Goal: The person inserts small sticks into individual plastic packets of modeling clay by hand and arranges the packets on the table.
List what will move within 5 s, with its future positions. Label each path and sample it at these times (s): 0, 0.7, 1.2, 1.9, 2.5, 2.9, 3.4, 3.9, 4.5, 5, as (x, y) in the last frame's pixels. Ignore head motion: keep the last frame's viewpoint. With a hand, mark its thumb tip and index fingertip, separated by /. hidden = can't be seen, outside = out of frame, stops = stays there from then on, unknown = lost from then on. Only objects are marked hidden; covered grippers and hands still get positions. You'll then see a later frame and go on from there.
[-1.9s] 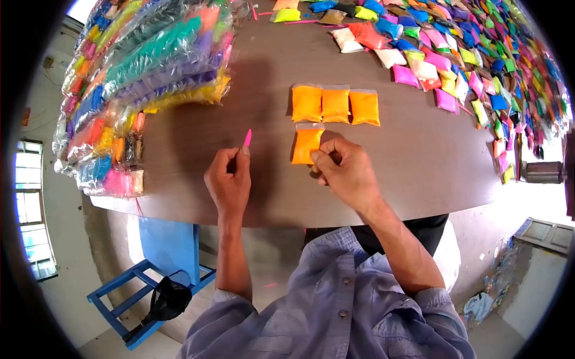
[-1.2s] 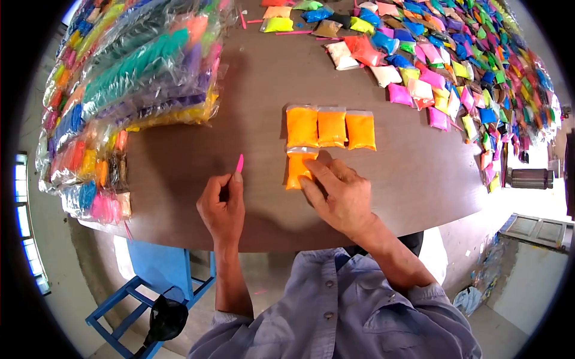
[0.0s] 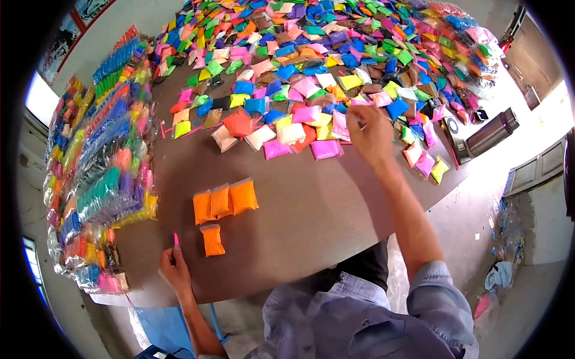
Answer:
orange clay packet: hidden (341, 79) (360, 173) (361, 191) (365, 194) (366, 189) (365, 188) (363, 194) (365, 190) (367, 188)
right hand: (350, 116)/(351, 110) (340, 81)/(346, 83) (361, 169)/(354, 167) (353, 194)/(351, 182) (368, 183)/(355, 182) (359, 187)/(358, 178) (357, 190)/(356, 178) (360, 190)/(356, 181) (352, 196)/(355, 179) (357, 192)/(359, 176)

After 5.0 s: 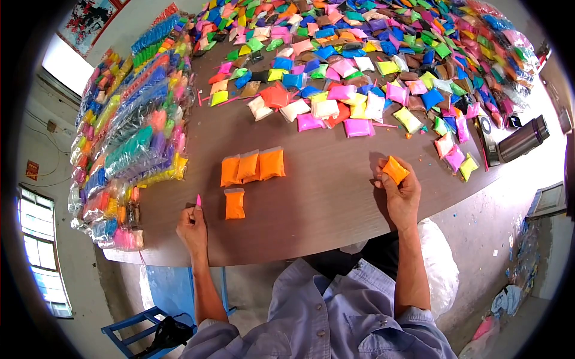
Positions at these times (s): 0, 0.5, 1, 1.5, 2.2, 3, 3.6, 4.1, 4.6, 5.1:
pink plastic stick: (199, 202) (198, 202) (198, 202) (198, 202) (198, 207) (210, 222) stops
orange clay packet: (394, 171) (389, 173) (387, 176) (386, 178) (387, 175) (355, 193) (349, 188) (364, 195) (361, 203) (360, 202)
left hand: (196, 206)/(197, 214) (196, 205)/(197, 214) (196, 205)/(197, 213) (195, 206)/(195, 213) (197, 207)/(195, 208) (313, 203)/(309, 195) (341, 187)/(341, 180) (357, 189)/(355, 179) (360, 190)/(358, 188) (351, 185)/(352, 193)
right hand: (384, 173)/(387, 158) (388, 170)/(383, 162) (391, 169)/(382, 161) (377, 176)/(378, 169) (382, 176)/(386, 162) (359, 197)/(355, 180) (368, 189)/(371, 167) (371, 190)/(363, 182) (368, 189)/(364, 187) (367, 189)/(365, 190)

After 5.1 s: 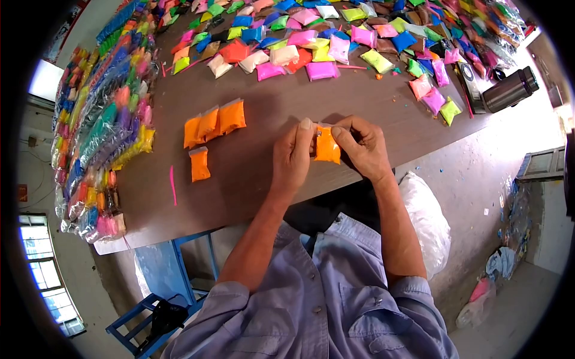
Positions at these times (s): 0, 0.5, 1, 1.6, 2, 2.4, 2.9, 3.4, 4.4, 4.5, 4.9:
orange clay packet: (327, 144) (327, 146) (325, 138) (330, 128) (328, 130) (328, 134) (330, 140) (328, 142) (321, 141) (317, 133) (324, 126)
left hand: (313, 125)/(318, 136) (320, 130)/(319, 134) (319, 126)/(318, 133) (324, 131)/(320, 133) (321, 138)/(320, 131) (325, 136)/(323, 134) (324, 135)/(321, 130) (322, 134)/(321, 132) (317, 134)/(313, 134) (309, 129)/(309, 131) (316, 125)/(315, 135)
right hand: (334, 130)/(332, 132) (331, 131)/(329, 133) (328, 134)/(330, 138) (333, 128)/(331, 124) (333, 124)/(328, 123) (333, 126)/(325, 122) (333, 129)/(325, 127) (332, 130)/(326, 128) (330, 124)/(328, 123) (329, 125)/(329, 121) (334, 122)/(333, 125)

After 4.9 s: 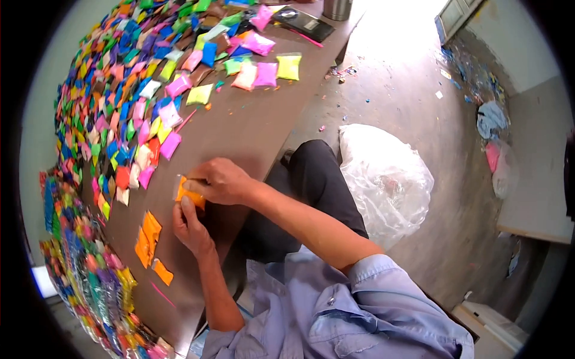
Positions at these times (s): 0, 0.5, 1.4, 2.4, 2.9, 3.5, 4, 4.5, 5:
orange clay packet: (190, 192) (189, 196) (196, 194) (211, 170) (210, 175) (211, 169) (212, 164) (207, 162) (208, 157)
left hand: (183, 198)/(192, 202) (184, 198)/(193, 201) (197, 201)/(195, 195) (205, 164)/(208, 163) (202, 163)/(206, 164) (201, 164)/(206, 165) (208, 167)/(211, 165) (207, 166)/(208, 164) (210, 167)/(209, 160)
right hand: (190, 186)/(196, 184) (191, 189)/(200, 187) (197, 192)/(200, 189) (209, 156)/(208, 157) (208, 160)/(208, 161) (211, 157)/(211, 158) (212, 153)/(211, 155) (208, 154)/(207, 150) (207, 154)/(205, 144)

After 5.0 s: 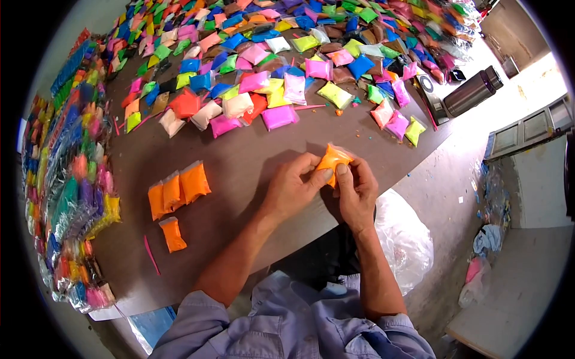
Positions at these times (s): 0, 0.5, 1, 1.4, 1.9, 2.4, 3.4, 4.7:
pink plastic stick: (151, 255) (151, 255) (151, 255) (151, 255) (151, 255) (151, 255) hidden (311, 191)
orange clay packet: (333, 164) (334, 161) (333, 162) (329, 167) (327, 173) (325, 174) (315, 182) (327, 198)
left hand: (329, 173)/(326, 165) (325, 171)/(321, 160) (323, 167)/(322, 162) (323, 166)/(322, 160) (322, 168)/(322, 162) (322, 170)/(324, 163) (155, 244)/(153, 247) (302, 198)/(302, 194)
right hand: (342, 163)/(337, 150) (338, 167)/(341, 148) (334, 168)/(338, 152) (334, 169)/(332, 157) (336, 167)/(329, 161) (335, 167)/(331, 166) (328, 170)/(328, 165) (337, 196)/(342, 182)

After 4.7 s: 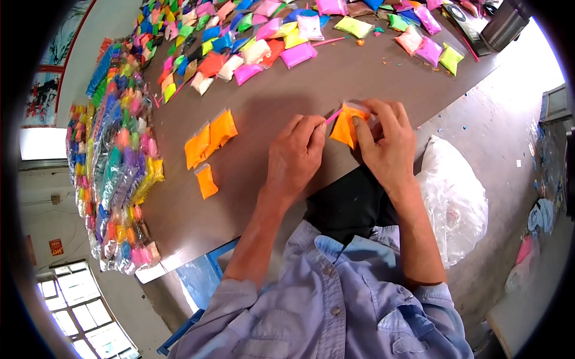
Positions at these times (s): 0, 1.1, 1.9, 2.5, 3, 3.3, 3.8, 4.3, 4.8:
pink plastic stick: (331, 118) (341, 108) (337, 108) (346, 98) (338, 97) (330, 95) (343, 93) (325, 97) (307, 84)
left hand: (321, 126)/(320, 122) (319, 124)/(332, 111) (323, 123)/(330, 114) (326, 111)/(335, 102) (323, 112)/(329, 103) (318, 108)/(322, 103) (328, 100)/(331, 95) (312, 105)/(315, 100) (297, 94)/(297, 89)
right hand: (360, 122)/(363, 106) (352, 130)/(354, 122) (352, 130)/(355, 123) (352, 131)/(355, 122) (351, 131)/(354, 124) (352, 130)/(354, 123) (353, 130)/(355, 125) (353, 132)/(356, 126) (347, 138)/(356, 127)

